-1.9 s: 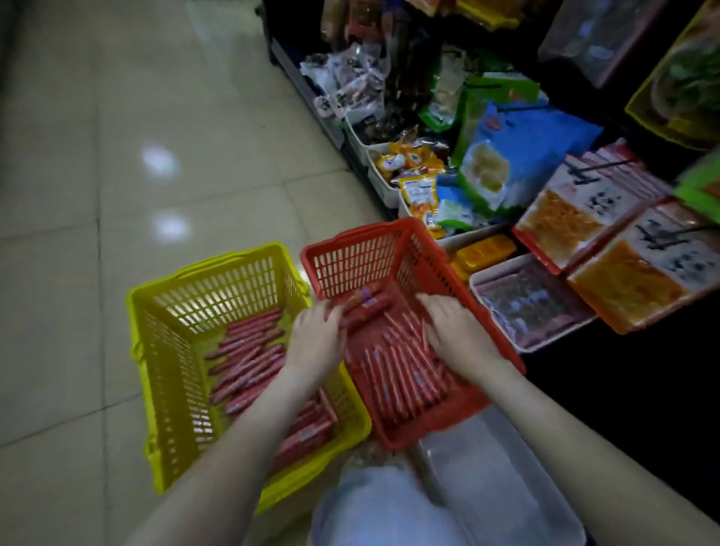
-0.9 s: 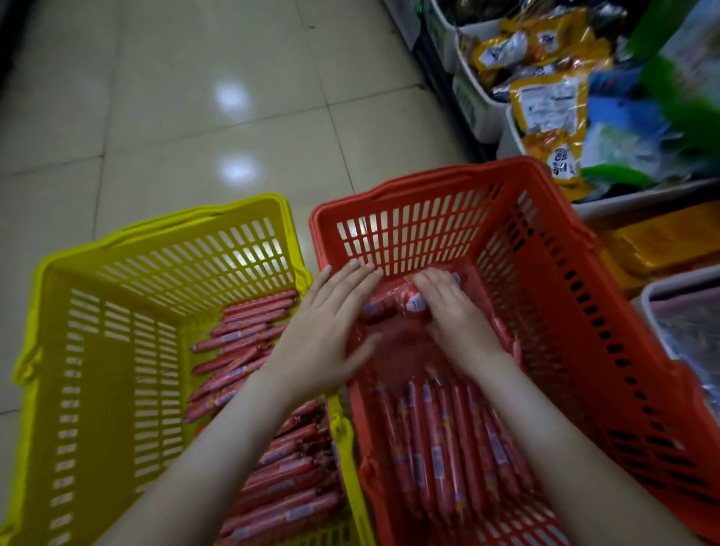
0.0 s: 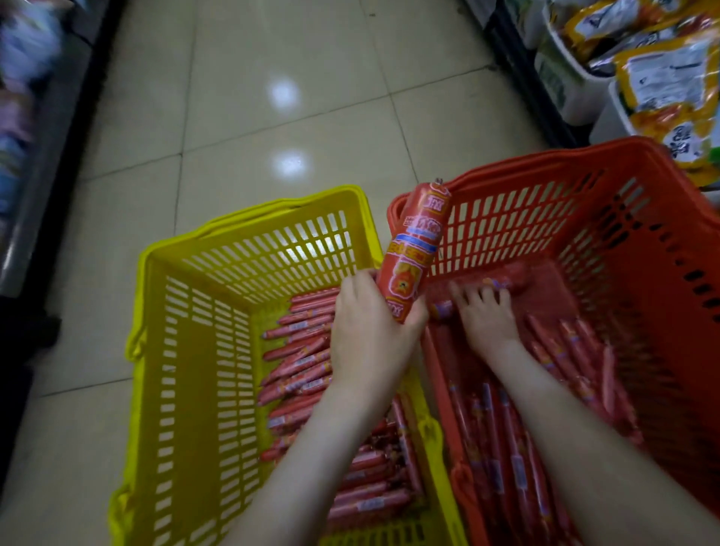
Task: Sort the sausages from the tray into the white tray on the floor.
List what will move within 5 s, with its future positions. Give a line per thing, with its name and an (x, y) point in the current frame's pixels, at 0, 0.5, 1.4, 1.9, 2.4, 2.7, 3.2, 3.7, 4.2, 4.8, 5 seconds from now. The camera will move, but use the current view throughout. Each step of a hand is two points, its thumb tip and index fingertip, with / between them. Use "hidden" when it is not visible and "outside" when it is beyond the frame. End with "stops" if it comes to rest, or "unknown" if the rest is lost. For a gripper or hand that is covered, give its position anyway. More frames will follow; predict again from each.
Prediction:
thick red sausage: (413, 250) (407, 251) hidden hidden hidden outside outside outside outside outside outside
thick red sausage: (478, 292) (485, 307) hidden hidden hidden outside outside outside outside outside outside
right hand: (470, 318)/(456, 298) (486, 323)/(475, 305) unknown

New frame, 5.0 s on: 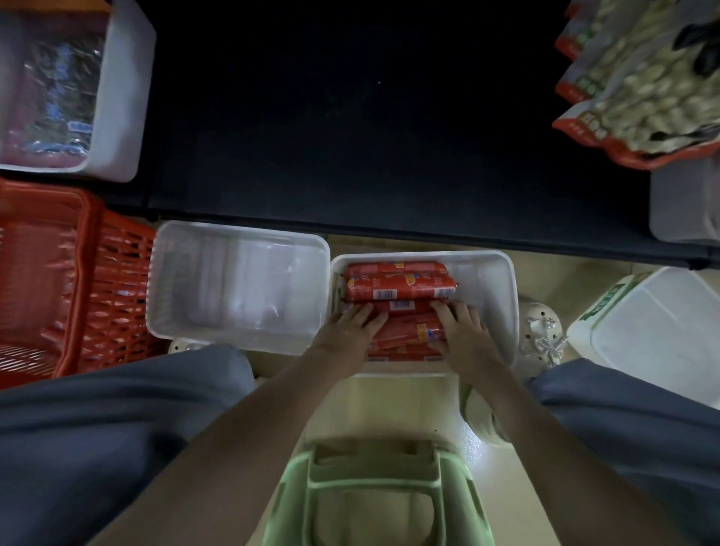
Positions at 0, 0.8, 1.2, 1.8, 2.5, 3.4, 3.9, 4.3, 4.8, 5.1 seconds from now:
thick red sausage: (403, 331) (395, 307) (449, 277) (392, 283) (397, 296) (397, 319) (399, 316) (397, 313) (398, 301) (403, 309)
thick red sausage: (399, 288) (399, 288) (393, 285) (397, 302) (453, 294) (389, 292) stops
left hand: (369, 344)/(385, 303) (374, 323)/(359, 271) (396, 338)/(380, 266) (358, 341)/(366, 305) (381, 327)/(379, 272) (369, 355)/(369, 311) (386, 342)/(385, 283) (380, 336)/(375, 290) (379, 321)/(372, 285) (386, 329)/(376, 283)
right hand: (428, 339)/(433, 298) (428, 333)/(422, 293) (471, 294)/(485, 278) (428, 295)/(423, 255) (478, 323)/(491, 295) (415, 292)/(419, 274) (405, 323)/(406, 270) (407, 326)/(403, 293) (404, 305)/(413, 282) (416, 324)/(422, 279)

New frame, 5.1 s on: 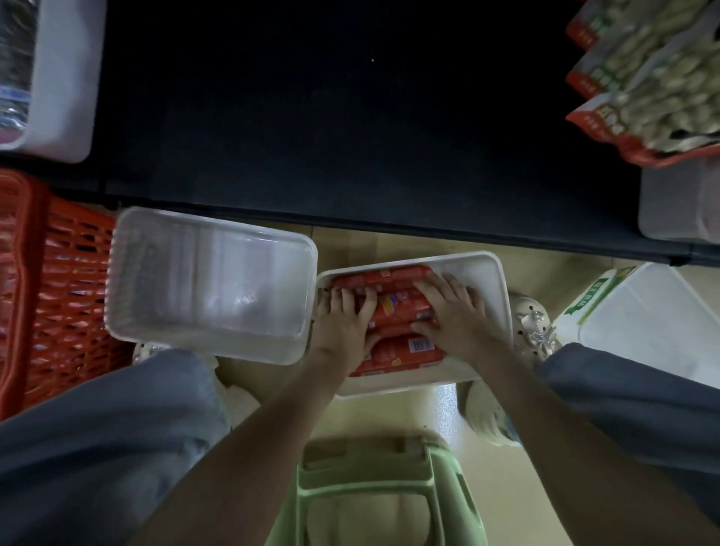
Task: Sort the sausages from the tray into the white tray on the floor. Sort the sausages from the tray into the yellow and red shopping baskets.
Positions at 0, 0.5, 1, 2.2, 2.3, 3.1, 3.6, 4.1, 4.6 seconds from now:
thick red sausage: (396, 306) hidden hidden hidden hidden (375, 319) stops
bunch of thin red sausages: hidden hidden hidden outside outside hidden (215, 300) (251, 283) (283, 287)
left hand: (380, 328)/(369, 280) (339, 293)/(316, 235) outside outside outside outside (225, 333)/(219, 309) (247, 303)/(246, 288) (285, 303)/(273, 273)
right hand: (411, 322)/(416, 275) (365, 297)/(359, 243) outside outside outside outside (253, 314)/(255, 295) (293, 316)/(306, 311) (294, 299)/(280, 261)

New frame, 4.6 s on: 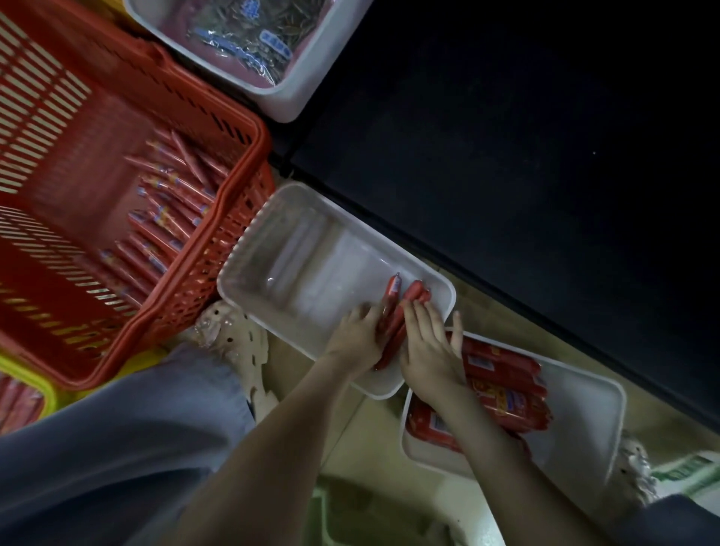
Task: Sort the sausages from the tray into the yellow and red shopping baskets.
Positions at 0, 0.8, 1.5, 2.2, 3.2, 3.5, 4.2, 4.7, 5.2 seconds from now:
bunch of thin red sausages: (396, 320) (381, 331) stops
pair of thin red sausages: hidden hidden hidden (136, 227) hidden hidden hidden (332, 280) (345, 298)
left hand: (390, 336)/(385, 299) (374, 316)/(362, 270) outside outside unknown
right hand: (406, 339)/(409, 295) (404, 310)/(414, 260) outside (187, 255)/(133, 197) unknown

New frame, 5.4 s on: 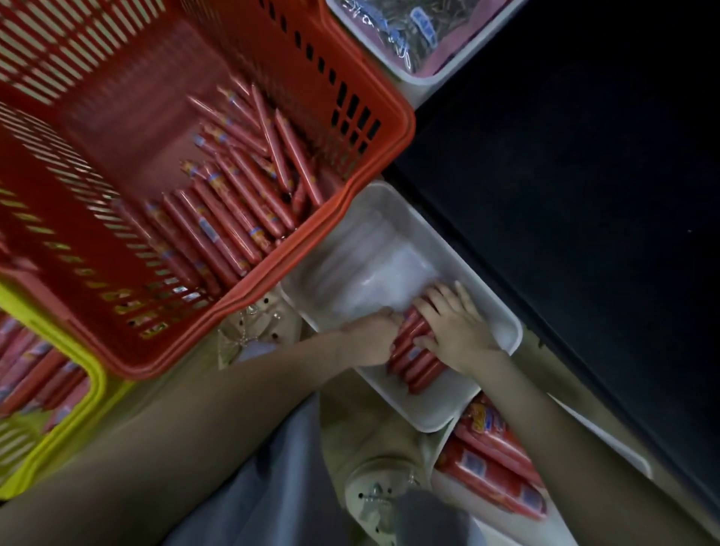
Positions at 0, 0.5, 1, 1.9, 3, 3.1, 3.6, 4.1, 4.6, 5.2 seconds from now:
pair of thin red sausages: (409, 335) (390, 332) stops
bunch of three thin red sausages: hidden hidden hidden (261, 221) hidden hidden hidden (396, 223) (371, 268) (390, 293)
left hand: (387, 332)/(390, 319) (338, 235)/(348, 223) outside/(18, 176) outside/(4, 160) unknown
right hand: (417, 333)/(412, 292) (394, 215)/(396, 169) (150, 229)/(88, 138) (201, 251)/(236, 186) unknown

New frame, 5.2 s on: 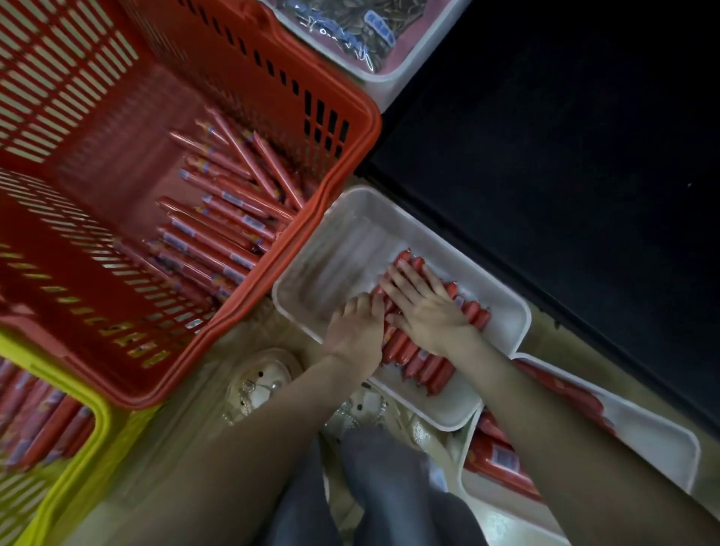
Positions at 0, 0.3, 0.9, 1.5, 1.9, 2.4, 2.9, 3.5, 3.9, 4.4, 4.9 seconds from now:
handful of thin red sausages: hidden hidden hidden (197, 230) (105, 159) (402, 249) (420, 284) (391, 282) (370, 278) (355, 268) (358, 273)
left hand: (376, 327)/(377, 282) (383, 324)/(381, 302) outside/(4, 254) outside/(13, 250) outside (397, 306)/(385, 239) (348, 288)/(348, 256) (364, 296)/(361, 285) (342, 288)/(332, 260) (344, 296)/(331, 256) (353, 312)/(345, 267)
right hand: (387, 310)/(384, 270) (391, 288)/(387, 246) (90, 216)/(59, 139) (229, 272)/(162, 215) (130, 207)/(121, 160) (380, 274)/(368, 252) (407, 311)/(411, 286) (376, 297)/(385, 285) (380, 306)/(368, 264) (355, 285)/(356, 244) (363, 293)/(358, 248)

